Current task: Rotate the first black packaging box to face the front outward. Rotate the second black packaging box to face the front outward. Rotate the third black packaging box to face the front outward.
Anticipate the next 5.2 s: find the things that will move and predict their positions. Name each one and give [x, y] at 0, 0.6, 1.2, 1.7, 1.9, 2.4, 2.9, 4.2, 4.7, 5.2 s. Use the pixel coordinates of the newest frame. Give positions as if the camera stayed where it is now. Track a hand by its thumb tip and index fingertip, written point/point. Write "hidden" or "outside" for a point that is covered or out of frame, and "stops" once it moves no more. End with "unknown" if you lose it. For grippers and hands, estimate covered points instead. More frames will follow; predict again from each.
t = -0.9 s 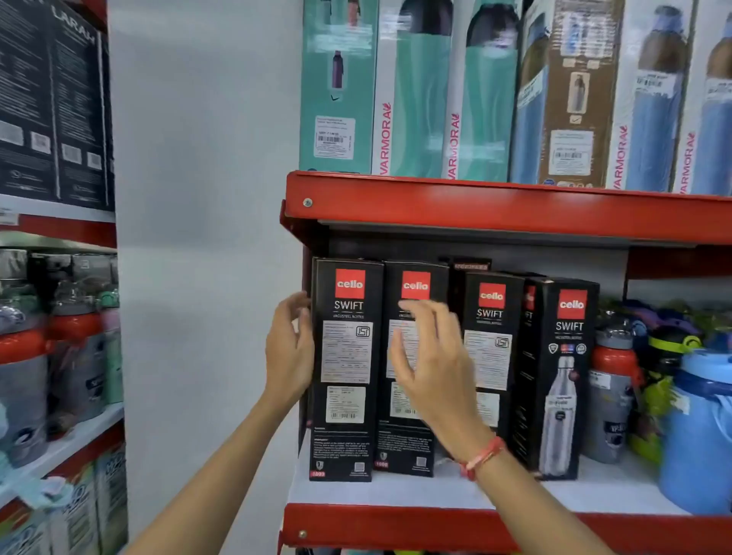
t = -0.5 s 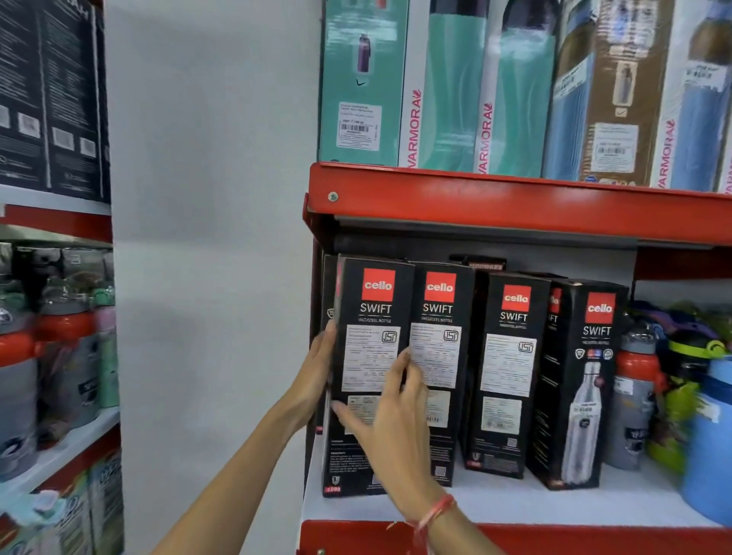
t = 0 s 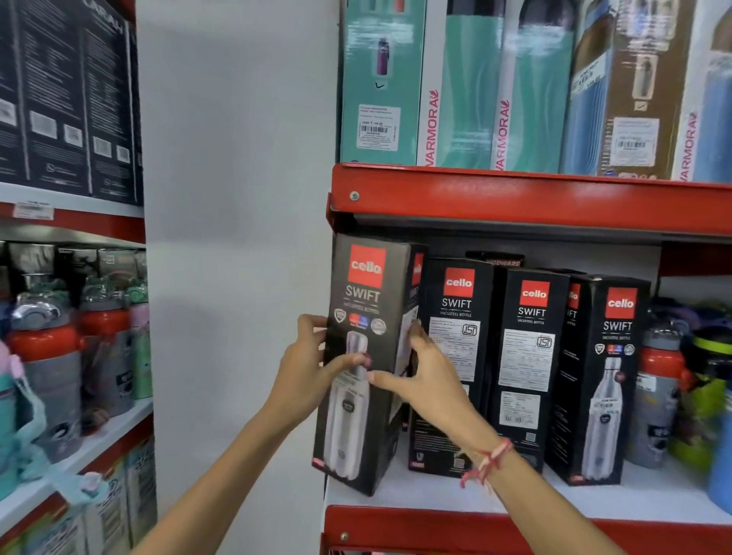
black Cello Swift bottle box: [366, 364] [379, 371] stops
black Cello Swift bottle box: [452, 364] [452, 364] [471, 373] [500, 381] [489, 368] [467, 369] [476, 373] [467, 366] stops
black Cello Swift bottle box: [525, 370] [525, 370] [525, 370] [525, 370] [525, 370] [525, 370] [529, 370] [536, 358] [534, 371] [535, 369]
left hand: [360, 356]/[334, 329] [366, 366]/[348, 344] [406, 356]/[386, 325] [525, 409]/[466, 352] [517, 397]/[457, 342] [483, 393]/[433, 354] [479, 394]/[430, 340] [557, 369]/[511, 331] [525, 379]/[502, 319] [380, 379]/[387, 368]
right hand: [363, 376]/[399, 323] [394, 356]/[417, 322] [430, 363]/[507, 304] [507, 361]/[541, 291] [501, 351]/[518, 283] [466, 340]/[476, 293] [492, 360]/[560, 308] [548, 345]/[576, 271] [550, 351]/[581, 291] [471, 380]/[451, 367]

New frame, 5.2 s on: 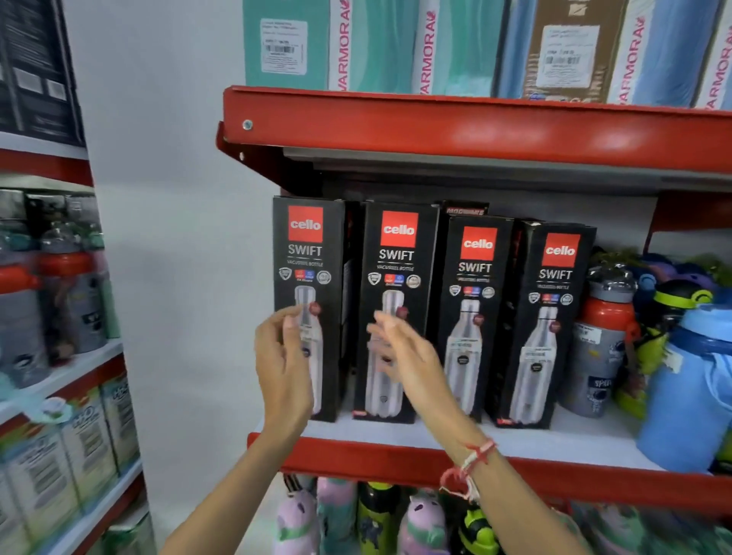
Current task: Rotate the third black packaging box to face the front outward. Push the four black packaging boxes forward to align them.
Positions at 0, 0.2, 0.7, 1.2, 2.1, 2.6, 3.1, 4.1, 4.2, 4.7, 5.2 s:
black Cello Swift bottle box: [469, 319] [469, 319] [469, 319] [469, 319] [469, 319] [469, 319] [469, 319] [478, 331] stops
left hand: [288, 319]/[302, 309] [253, 328]/[271, 312] [205, 361]/[262, 334] [222, 366]/[254, 342] [308, 392]/[343, 400] [313, 404]/[343, 410] [438, 401]/[452, 388] [432, 408]/[434, 400] [436, 407]/[434, 400] [571, 391]/[531, 373] [535, 396]/[503, 397]
right hand: [384, 323]/[371, 311] [331, 345]/[345, 330] unknown

